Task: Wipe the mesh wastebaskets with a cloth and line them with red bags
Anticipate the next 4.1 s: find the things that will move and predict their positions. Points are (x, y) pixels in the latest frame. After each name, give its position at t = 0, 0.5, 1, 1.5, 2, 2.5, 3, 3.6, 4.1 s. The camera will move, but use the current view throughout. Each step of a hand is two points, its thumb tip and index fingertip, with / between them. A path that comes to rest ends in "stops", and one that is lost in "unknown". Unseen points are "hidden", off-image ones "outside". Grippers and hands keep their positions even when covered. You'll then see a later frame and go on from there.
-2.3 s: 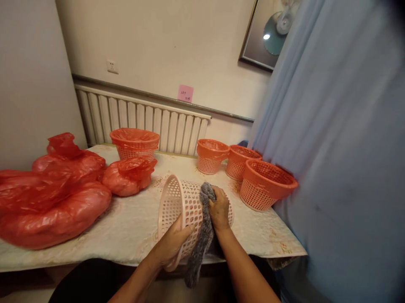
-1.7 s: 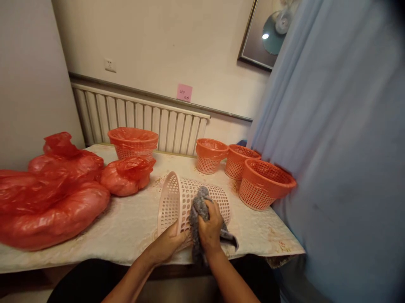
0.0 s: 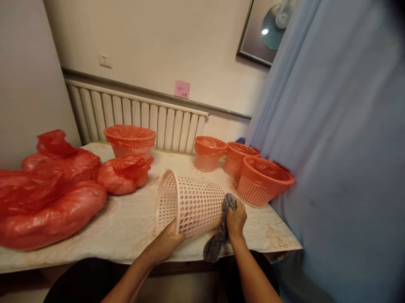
pale pink mesh wastebasket: (190, 205) (193, 198) (200, 194) (201, 198) (203, 198) (204, 197) (204, 195) (204, 194) (202, 201)
gray speckled cloth: (222, 226) (194, 217) (201, 205) (209, 207) (217, 206) (216, 206) (204, 207) (208, 203) (205, 206)
left hand: (188, 234)/(197, 214) (193, 230)/(200, 217) (200, 221)/(207, 215) (197, 229)/(207, 217) (202, 203)/(199, 194) (202, 205)/(202, 193) (203, 214)/(205, 203) (201, 215)/(206, 202) (206, 230)/(212, 221)
right hand: (232, 206)/(232, 198) (197, 218)/(195, 203) (196, 195)/(196, 183) (210, 182)/(210, 172) (225, 181)/(225, 175) (222, 184)/(223, 177) (207, 191)/(205, 178) (210, 196)/(210, 184) (202, 195)/(202, 181)

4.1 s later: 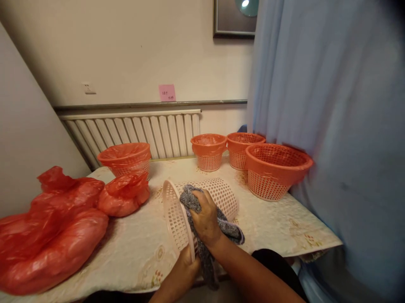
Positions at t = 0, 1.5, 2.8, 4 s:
pale pink mesh wastebasket: (198, 214) (199, 206) (196, 210) (198, 215)
gray speckled cloth: (197, 222) (193, 220) (225, 213) (229, 214)
left hand: (206, 249)/(212, 236) (197, 236)/(198, 212) (200, 238)/(202, 210) (202, 265)/(213, 238)
right hand: (195, 209)/(190, 193) (191, 216)/(186, 202) (231, 190)/(232, 183) (232, 185)/(233, 179)

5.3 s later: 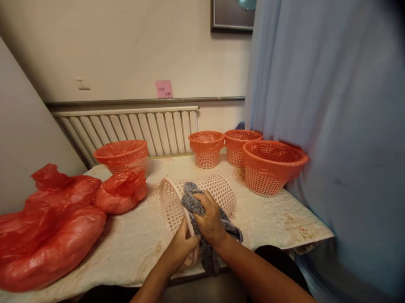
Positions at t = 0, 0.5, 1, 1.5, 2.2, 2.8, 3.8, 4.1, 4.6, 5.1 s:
pale pink mesh wastebasket: (196, 211) (193, 212) (194, 203) (196, 209) (196, 213) (195, 207) (198, 212) (199, 213) (196, 213) (197, 206)
gray speckled cloth: (197, 218) (220, 218) (209, 216) (195, 223) (209, 222) (213, 215) (197, 224) (198, 223) (228, 214) (201, 218)
left hand: (201, 236)/(200, 212) (202, 245)/(207, 216) (197, 238)/(204, 212) (201, 257)/(210, 235) (204, 243)/(208, 211) (194, 238)/(200, 205) (205, 251)/(209, 229) (201, 237)/(200, 204) (198, 240)/(200, 207) (198, 235)/(201, 209)
right hand: (195, 209)/(191, 196) (220, 186)/(220, 178) (212, 205)/(211, 193) (190, 207)/(186, 195) (206, 192)/(204, 181) (216, 201)/(216, 190) (193, 206)/(189, 194) (196, 206)/(190, 194) (229, 182)/(230, 177) (204, 211)/(201, 197)

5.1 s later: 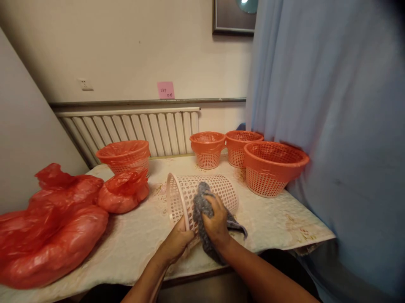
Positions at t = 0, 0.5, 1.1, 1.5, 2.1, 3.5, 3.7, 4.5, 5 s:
gray speckled cloth: (203, 217) (198, 221) (213, 220) (227, 211) (198, 223) (197, 218) (198, 220) (208, 219) (230, 211)
left hand: (200, 233)/(203, 208) (204, 254)/(212, 233) (202, 239)/(206, 210) (199, 237)/(203, 210) (204, 253)/(210, 229) (198, 232)/(200, 206) (199, 244)/(204, 217) (202, 224)/(200, 204) (195, 224)/(195, 202)
right hand: (206, 210)/(203, 196) (194, 206)/(191, 193) (215, 192)/(211, 181) (233, 190)/(234, 182) (197, 210)/(192, 196) (198, 218)/(195, 204) (196, 209)/(193, 197) (212, 202)/(205, 187) (235, 192)/(234, 183)

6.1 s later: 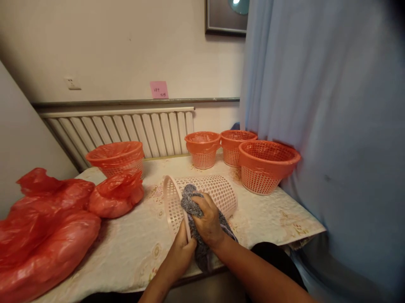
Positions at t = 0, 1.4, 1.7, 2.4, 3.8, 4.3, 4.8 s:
gray speckled cloth: (197, 220) (206, 215) (196, 217) (224, 212) (196, 221) (229, 211) (193, 219)
left hand: (197, 236)/(193, 209) (193, 235)/(196, 213) (191, 237)/(194, 214) (190, 240)/(197, 218) (195, 234)/(191, 205) (193, 244)/(194, 216) unknown
right hand: (195, 210)/(189, 199) (210, 211)/(206, 197) (203, 217)/(191, 206) (230, 195)/(229, 185) (196, 206)/(190, 194) (235, 184)/(235, 178) (197, 218)/(193, 204)

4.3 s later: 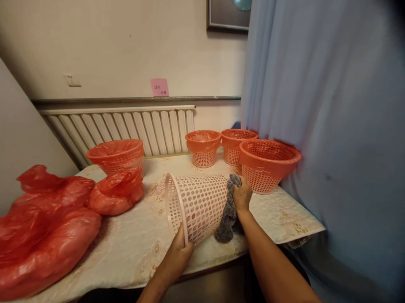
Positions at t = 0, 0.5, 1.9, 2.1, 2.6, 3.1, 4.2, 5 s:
gray speckled cloth: (229, 210) (194, 217) (196, 208) (195, 210) (194, 213) (201, 217) (183, 220) (189, 226)
right hand: (235, 183)/(235, 177) (197, 216)/(193, 202) (198, 215)/(194, 198) (198, 217)/(194, 201) (197, 214)/(193, 200) (205, 201)/(200, 189) (183, 204)/(178, 190) (197, 204)/(185, 191)

